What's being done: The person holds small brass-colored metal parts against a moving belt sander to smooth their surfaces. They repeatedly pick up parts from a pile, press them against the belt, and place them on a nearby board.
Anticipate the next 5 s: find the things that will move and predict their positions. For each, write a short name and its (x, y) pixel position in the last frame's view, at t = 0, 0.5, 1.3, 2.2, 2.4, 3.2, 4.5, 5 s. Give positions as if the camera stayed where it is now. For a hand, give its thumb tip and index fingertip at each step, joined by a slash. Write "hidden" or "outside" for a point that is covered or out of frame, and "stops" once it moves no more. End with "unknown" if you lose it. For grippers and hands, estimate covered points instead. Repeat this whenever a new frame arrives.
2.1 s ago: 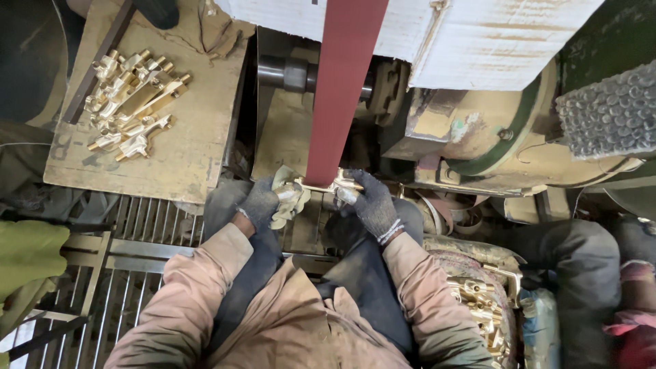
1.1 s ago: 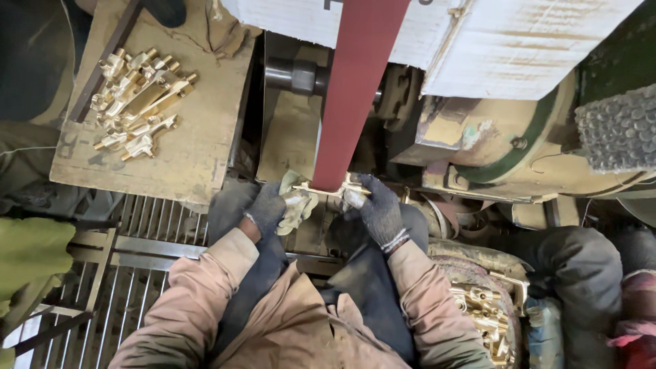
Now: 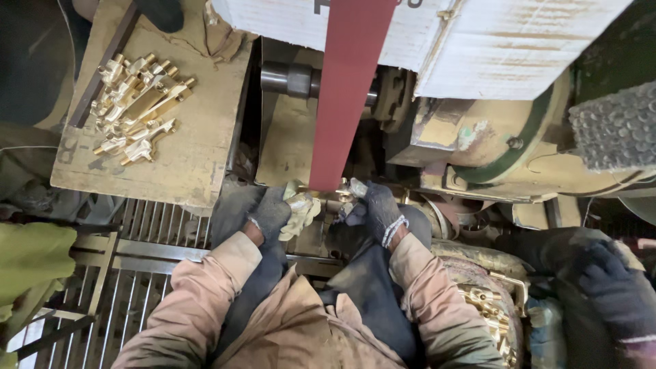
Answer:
brass tap fitting: (326, 193) (331, 238) (338, 201) (327, 194) (324, 192) (332, 247) (475, 334) (469, 325)
pale yellow rag: (298, 211) (289, 246) (304, 211) (293, 210) (293, 210) (285, 237) (296, 233) (297, 232)
left hand: (312, 193)/(311, 197) (300, 244)/(307, 238) (314, 197)/(318, 197) (299, 194)/(302, 204) (301, 192)/(300, 206) (297, 229)/(304, 219) (302, 230)/(305, 224) (307, 231)/(310, 223)
right hand: (354, 180)/(351, 190) (355, 254)/(358, 230) (360, 210)/(359, 195) (346, 195)/(345, 183) (344, 187)/(344, 184) (349, 283)/(349, 247) (482, 331)/(490, 320) (500, 317)/(505, 302)

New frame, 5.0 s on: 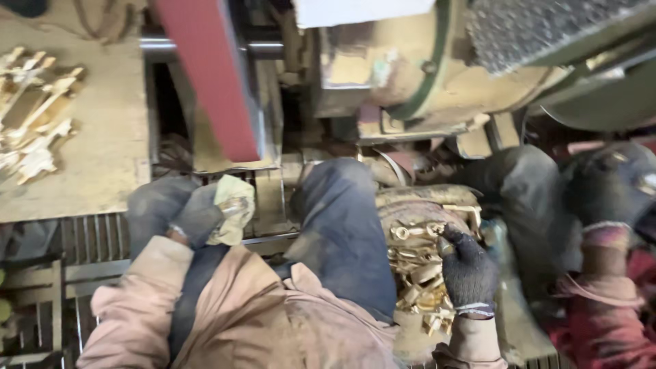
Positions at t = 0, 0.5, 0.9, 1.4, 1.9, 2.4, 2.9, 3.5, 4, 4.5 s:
brass tap fitting: (43, 152) (43, 152) (43, 152) (43, 152) (43, 152) (43, 152) (43, 152) (31, 134) (19, 118) (226, 225)
brass tap fitting: (51, 97) (51, 97) (51, 97) (43, 87) (57, 121) (67, 116) (81, 133) (86, 125) (56, 159) (56, 159)
brass tap fitting: (19, 104) (19, 104) (19, 104) (41, 101) (62, 98) stops
pale yellow rag: (232, 209) (176, 198) outside outside (12, 110) (33, 103) (69, 116) (30, 127) outside (179, 263)
left hand: (242, 205)/(245, 197) (187, 187)/(181, 171) (20, 121)/outside outside (25, 113)/(6, 98) (43, 89)/(30, 95) (71, 125)/(76, 116) (82, 105)/(85, 104) (14, 119)/outside (186, 256)/(190, 214)
right hand: (443, 242)/(446, 227) (292, 208)/(290, 191) (289, 201)/(287, 183) (292, 189)/(293, 174) (292, 194)/(292, 179) (291, 191)/(291, 175) (291, 192)/(289, 177) (291, 189)/(293, 176) (298, 195)/(299, 182) (255, 234)/(232, 234)

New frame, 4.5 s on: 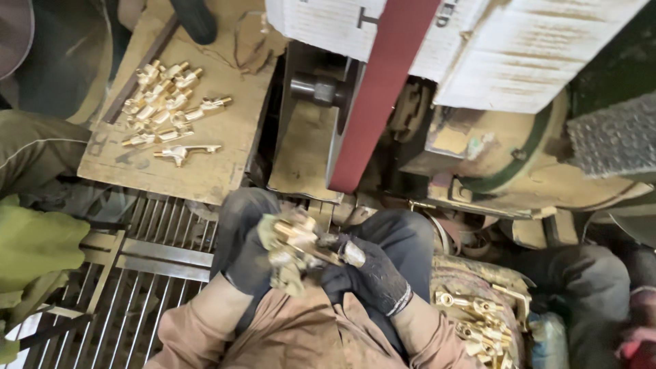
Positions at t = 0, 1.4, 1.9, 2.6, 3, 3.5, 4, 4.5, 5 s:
brass tap fitting: (305, 240) (355, 196) (352, 192) (345, 190) (339, 192) (342, 199) (357, 235) (352, 249) (329, 212)
pale yellow rag: (283, 258) (324, 219) (326, 223) (328, 225) (327, 221) (312, 231) (237, 227) (256, 232) (290, 211)
left hand: (292, 254)/(299, 220) (346, 207)/(341, 194) (343, 207)/(341, 203) (351, 209)/(351, 205) (349, 199)/(352, 200) (332, 218)/(339, 215) (236, 218)/(244, 217) (260, 230)/(273, 205) (304, 219)/(312, 198)
right hand: (350, 252)/(326, 247) (375, 205)/(378, 195) (369, 191)/(373, 181) (361, 158)/(358, 150) (360, 152)/(355, 157) (362, 171)/(359, 176) (380, 250)/(391, 225) (377, 261)/(384, 232) (362, 230)/(360, 206)

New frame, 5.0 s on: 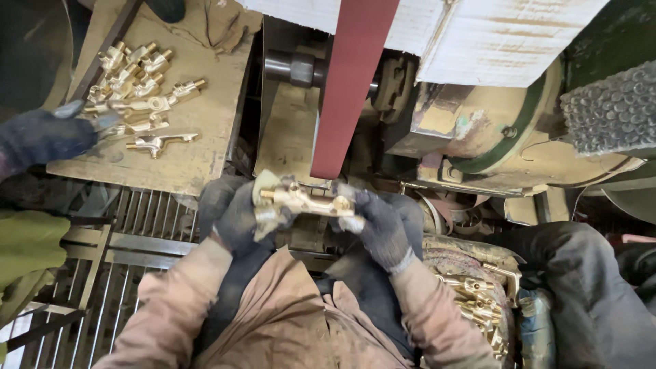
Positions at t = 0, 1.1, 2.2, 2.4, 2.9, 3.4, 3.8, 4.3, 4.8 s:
brass tap fitting: (310, 202) (308, 169) (312, 175) (307, 169) (309, 179) (307, 172) (316, 200) (366, 247) (338, 265)
pale yellow rag: (268, 203) (291, 181) (282, 182) (284, 183) (278, 188) (289, 182) (286, 214) (231, 226) (281, 228)
left hand: (282, 212)/(290, 188) (302, 161)/(305, 158) (290, 163)/(300, 152) (295, 151)/(310, 160) (289, 176)/(298, 170) (298, 163)/(302, 163) (296, 208)/(303, 201) (240, 232)/(237, 202) (278, 231)/(290, 224)
right hand: (345, 220)/(342, 194) (343, 167)/(335, 173) (337, 183)/(335, 173) (333, 181)/(331, 180) (338, 188)/(333, 178) (339, 170)/(332, 172) (354, 203)/(346, 192) (387, 228)/(350, 226) (349, 268)/(338, 262)

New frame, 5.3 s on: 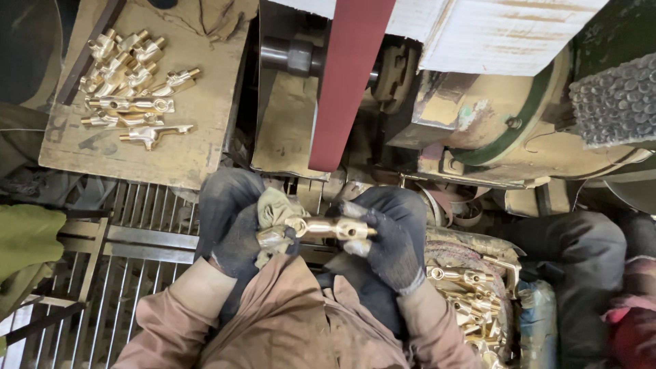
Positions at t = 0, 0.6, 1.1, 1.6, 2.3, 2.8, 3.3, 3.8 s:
brass tap fitting: (328, 228) (331, 177) (326, 173) (322, 171) (324, 171) (323, 172) (326, 180) (343, 190)
pale yellow rag: (276, 217) (283, 175) (288, 173) (292, 179) (292, 177) (294, 179) (296, 194) (296, 193)
left hand: (276, 218)/(280, 199) (297, 177)/(299, 160) (300, 163)/(303, 156) (301, 155)/(304, 154) (301, 165)/(307, 158) (304, 168)/(308, 163) (301, 185)/(307, 179) (302, 192)/(308, 181)
right hand: (346, 247)/(346, 208) (344, 185)/(346, 166) (346, 173)/(347, 166) (342, 161)/(341, 169) (350, 162)/(344, 162) (353, 157)/(348, 167) (360, 174)/(353, 178) (365, 199)/(364, 182)

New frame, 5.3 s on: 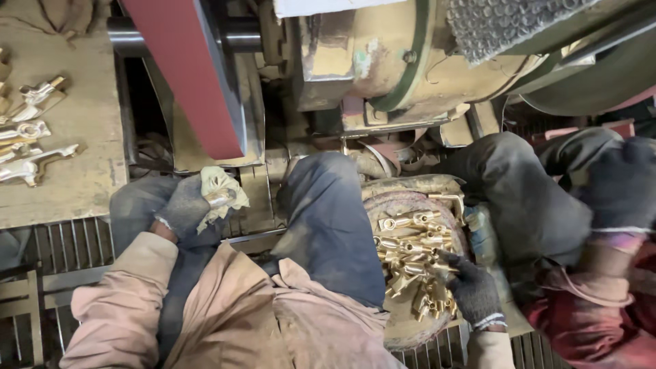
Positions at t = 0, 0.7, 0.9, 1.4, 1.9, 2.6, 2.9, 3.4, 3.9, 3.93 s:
brass tap fitting: (35, 164) (35, 164) (35, 164) (14, 171) (28, 149) (220, 245) (275, 231) (278, 215) (264, 169) (262, 165)
pale yellow rag: (220, 195) (197, 185) (144, 177) (37, 142) (1, 143) (136, 251) (205, 220) (215, 234) (204, 184) (204, 181)
left hand: (231, 197)/(230, 185) (210, 185)/(204, 175) (156, 177)/(141, 161) (50, 141)/(28, 124) (4, 148)/outside (174, 254)/(153, 229) (217, 238)/(208, 210) (232, 240)/(234, 224) (232, 194)/(227, 172) (232, 190)/(227, 169)
right hand: (442, 272)/(444, 255) (341, 204)/(336, 192) (287, 202)/(282, 187) (281, 194)/(278, 180) (283, 197)/(279, 181) (211, 271)/(202, 232) (241, 240)/(241, 231) (261, 228)/(256, 198) (271, 185)/(280, 164) (268, 181)/(277, 158)

